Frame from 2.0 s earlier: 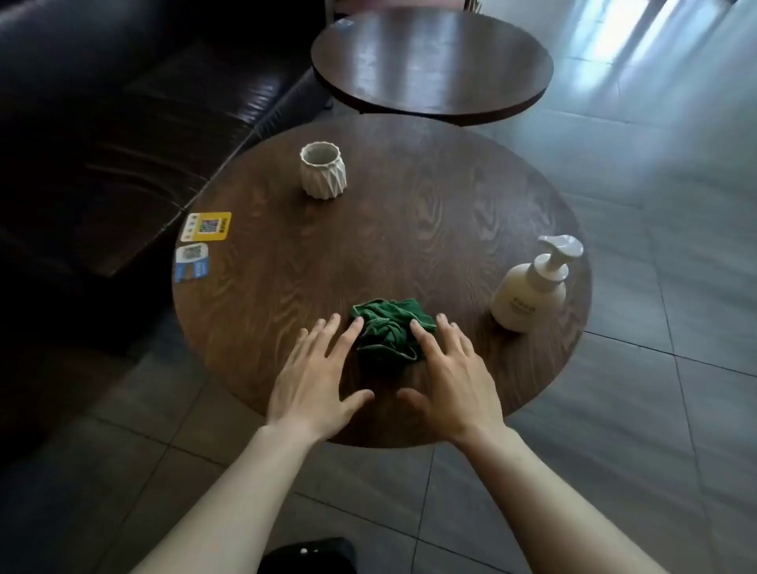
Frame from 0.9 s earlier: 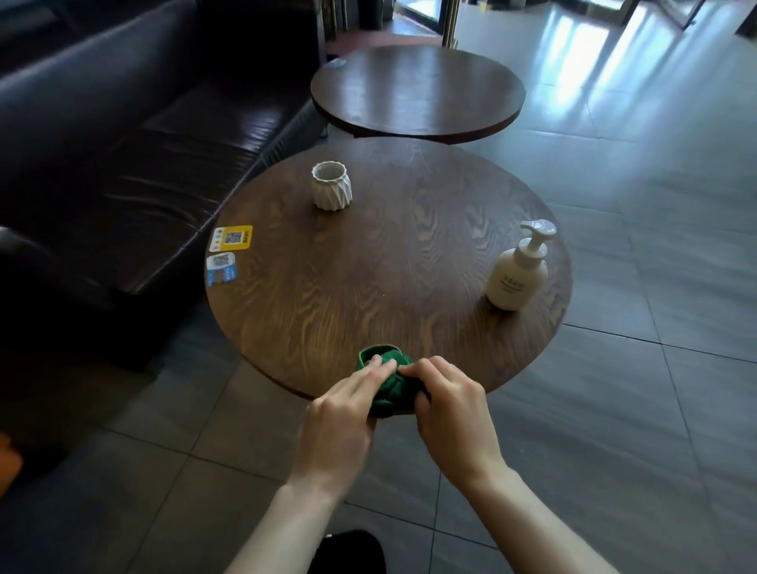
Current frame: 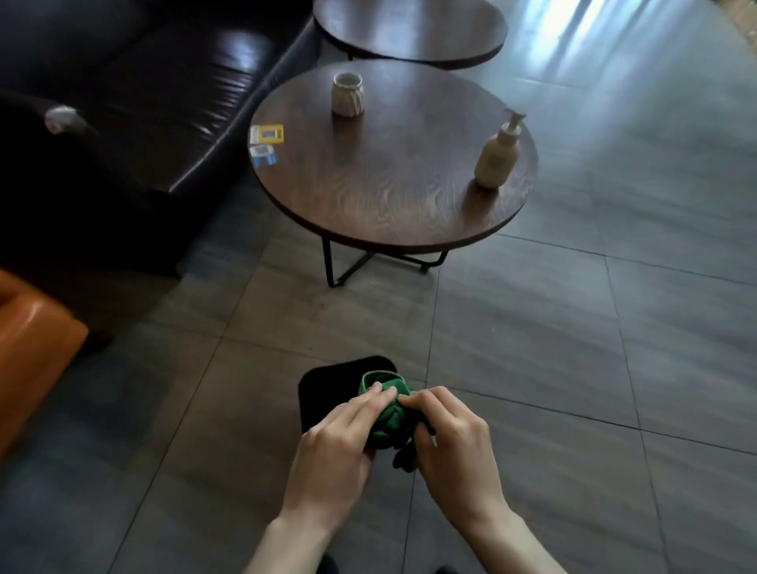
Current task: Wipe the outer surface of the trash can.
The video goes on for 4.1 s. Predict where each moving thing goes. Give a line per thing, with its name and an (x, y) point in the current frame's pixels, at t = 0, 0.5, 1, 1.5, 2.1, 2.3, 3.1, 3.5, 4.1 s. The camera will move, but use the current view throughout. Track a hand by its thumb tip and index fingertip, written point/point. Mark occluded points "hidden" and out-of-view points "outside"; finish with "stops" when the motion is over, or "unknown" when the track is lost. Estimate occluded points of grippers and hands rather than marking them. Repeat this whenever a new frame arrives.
green rag: (389, 412) (413, 470) (395, 454) (379, 459) (390, 445) (389, 432) (352, 379) (356, 400) (361, 405)
black trash can: (335, 393) (335, 393) (335, 393) (335, 393) (335, 393) (354, 404) (346, 382) stops
left hand: (358, 460)/(395, 393) (403, 517)/(416, 458) (387, 487)/(396, 446) (376, 468)/(376, 445) (346, 464)/(340, 434) (344, 437)/(336, 409) (323, 384)/(330, 354) (326, 392)/(331, 358) (327, 391)/(331, 356)
right hand: (427, 423)/(403, 403) (437, 478)/(421, 465) (410, 462)/(398, 451) (379, 477)/(372, 452) (401, 457)/(396, 449) (401, 443)/(396, 436) (349, 400)/(340, 388) (352, 417)/(349, 417) (357, 425)/(347, 421)

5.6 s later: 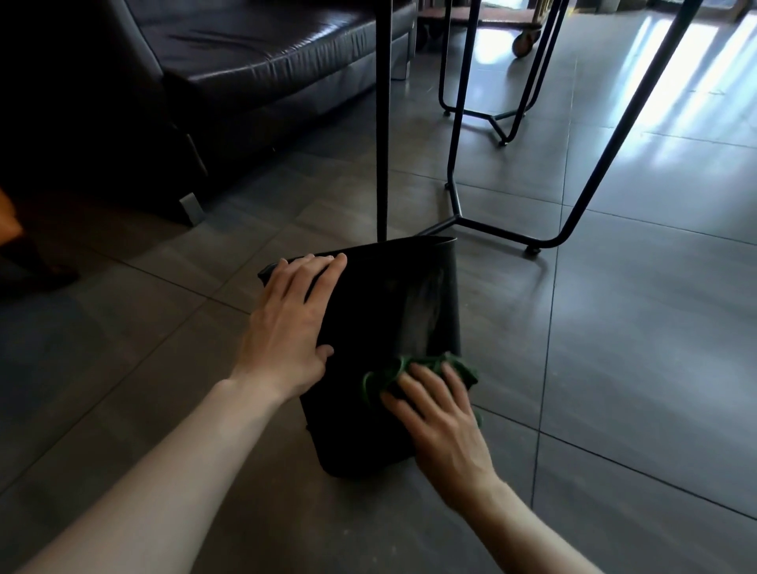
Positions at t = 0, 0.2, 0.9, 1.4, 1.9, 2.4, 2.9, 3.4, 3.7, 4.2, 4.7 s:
green rag: (416, 374) (393, 346) (414, 318) (394, 402) (403, 344) (422, 283) (437, 337) (398, 411) (421, 267) (428, 327) (435, 392)
left hand: (333, 350)/(338, 253) (331, 351)/(338, 254) (330, 361)/(341, 264) (334, 356)/(341, 258) (332, 352)/(340, 256) (327, 361)/(338, 267) (332, 359)/(342, 264) (331, 360)/(341, 265) stops
right hand: (409, 417)/(388, 394) (411, 365)/(394, 345) (432, 349)/(413, 327) (407, 443)/(387, 423) (404, 385)/(394, 360) (430, 324)/(419, 296) (444, 381)/(436, 350) (412, 451)/(397, 423) (429, 307)/(418, 269) (440, 375)/(428, 338) (448, 441)/(437, 409)

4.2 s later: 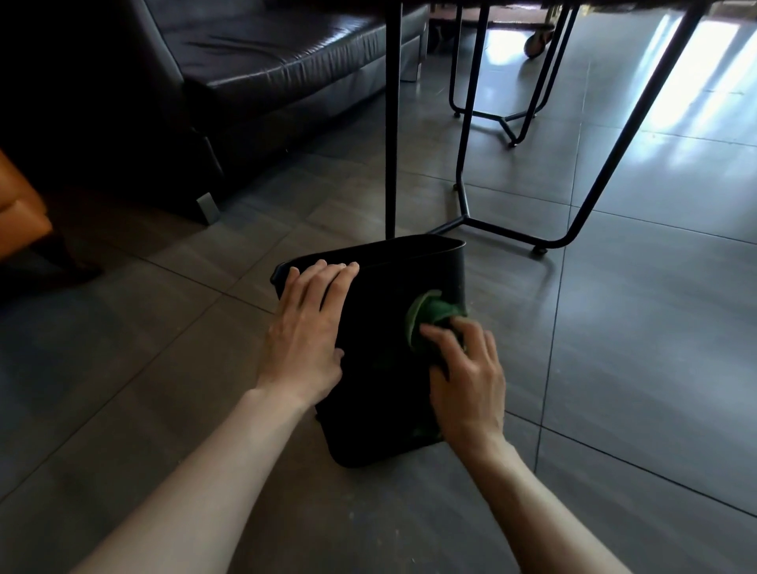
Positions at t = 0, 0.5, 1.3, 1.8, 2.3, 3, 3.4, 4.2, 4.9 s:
green rag: (431, 320) (437, 382) (502, 364) (444, 290) (391, 318) (426, 282) (417, 309) (388, 383) (399, 368)
black trash can: (381, 348) (381, 347) (384, 359) (364, 379) (305, 374) (388, 428) (387, 433) (379, 439) (371, 436)
left hand: (339, 353)/(350, 264) (338, 353)/(350, 265) (319, 358)/(341, 271) (295, 344)/(288, 287) (350, 352)/(329, 354) (332, 329)/(325, 327) (346, 341)/(352, 295) (353, 360)/(367, 265) (340, 355)/(365, 264)
right hand: (441, 365)/(430, 329) (448, 429)/(438, 397) (505, 381)/(509, 348) (479, 316)/(435, 274) (421, 342)/(381, 310) (454, 315)/(414, 275) (429, 339)/(395, 290) (389, 434)/(373, 408) (385, 446)/(353, 410)

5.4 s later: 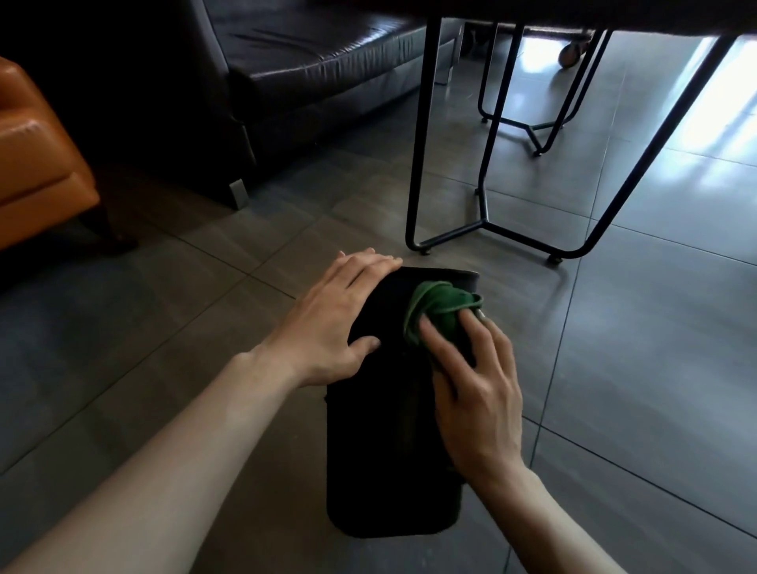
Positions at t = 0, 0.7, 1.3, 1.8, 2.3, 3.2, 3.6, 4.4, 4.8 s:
green rag: (440, 310) (445, 298) (423, 305) (394, 380) (384, 429) (419, 333) (440, 310) (554, 285) (495, 344)
black trash can: (396, 402) (397, 405) (394, 403) (394, 405) (392, 408) (395, 416) (404, 414) (382, 416) (371, 413)
left hand: (380, 338)/(398, 253) (376, 339)/(396, 257) (372, 335)/(394, 256) (376, 341)/(398, 260) (367, 352)/(389, 268) (368, 344)/(405, 268) (385, 344)/(420, 269) (343, 360)/(387, 285) (328, 361)/(371, 288)
right hand: (441, 361)/(428, 320) (440, 326)/(456, 272) (437, 360)/(434, 304) (415, 425)/(403, 416) (398, 480)/(379, 462) (417, 380)/(400, 356) (456, 347)/(447, 312) (573, 281)/(577, 247) (488, 350)/(465, 309)

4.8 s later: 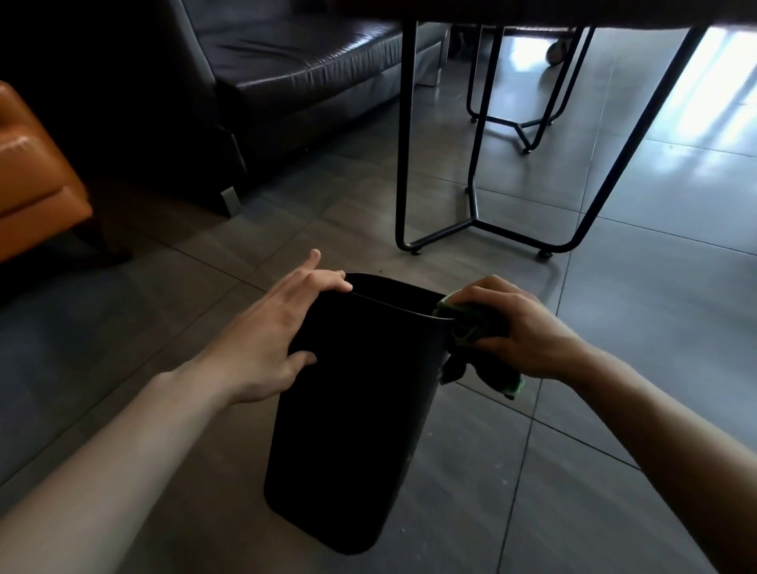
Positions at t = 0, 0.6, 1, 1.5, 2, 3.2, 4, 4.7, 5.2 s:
green rag: (475, 337) (449, 354) (434, 344) (415, 342) (406, 322) (393, 397) (394, 351) (385, 337) (386, 327)
black trash can: (354, 408) (392, 410) (397, 411) (399, 409) (394, 406) (406, 383) (407, 373) (406, 369) (404, 368)
left hand: (311, 359)/(348, 286) (369, 339)/(383, 298) (361, 343)/(371, 299) (354, 336)/(366, 293) (347, 337)/(357, 295) (336, 359)/(345, 328) (339, 327)/(349, 307) (339, 327)/(349, 307) (338, 320)/(348, 299)
right hand: (469, 343)/(444, 304) (403, 311)/(389, 285) (412, 317)/(401, 283) (397, 387)/(393, 336) (415, 360)/(396, 326) (406, 432)/(385, 417) (407, 386)/(388, 369) (402, 374)/(387, 353) (408, 358)/(394, 336)

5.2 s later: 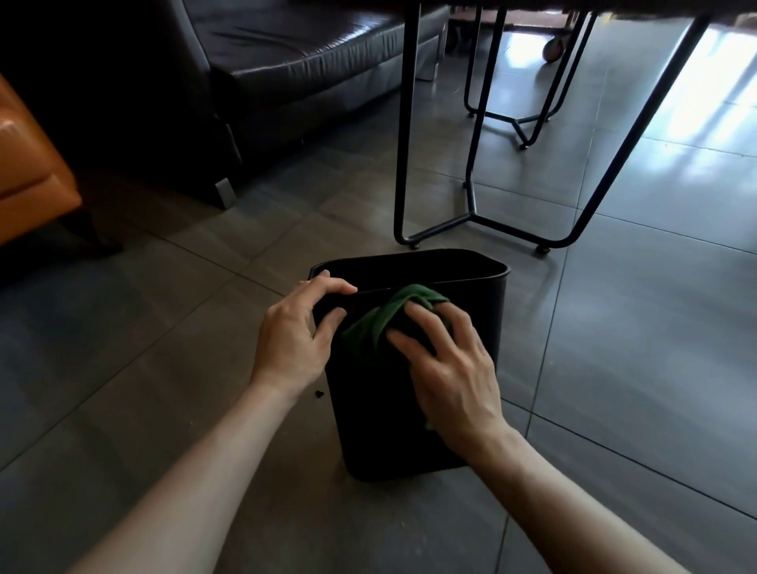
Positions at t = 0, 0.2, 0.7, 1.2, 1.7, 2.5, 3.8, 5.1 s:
green rag: (390, 320) (386, 373) (417, 295) (370, 383) (503, 377) (382, 432) (443, 345) (372, 343)
black trash can: (408, 361) (410, 356) (410, 361) (414, 356) (410, 358) (410, 357) (381, 388) (332, 369)
left hand: (341, 312)/(351, 291) (340, 313)/(350, 291) (340, 311)/(350, 290) (342, 314)/(353, 292) (341, 311)/(352, 289) (342, 312)/(354, 293) (441, 361)/(400, 270) (307, 285)/(278, 252)
right hand: (413, 351)/(398, 329) (384, 417)/(363, 398) (448, 325)/(434, 299) (371, 423)/(360, 409) (519, 395)/(505, 362) (382, 495)/(372, 467) (426, 309)/(410, 264) (368, 400)/(345, 359)

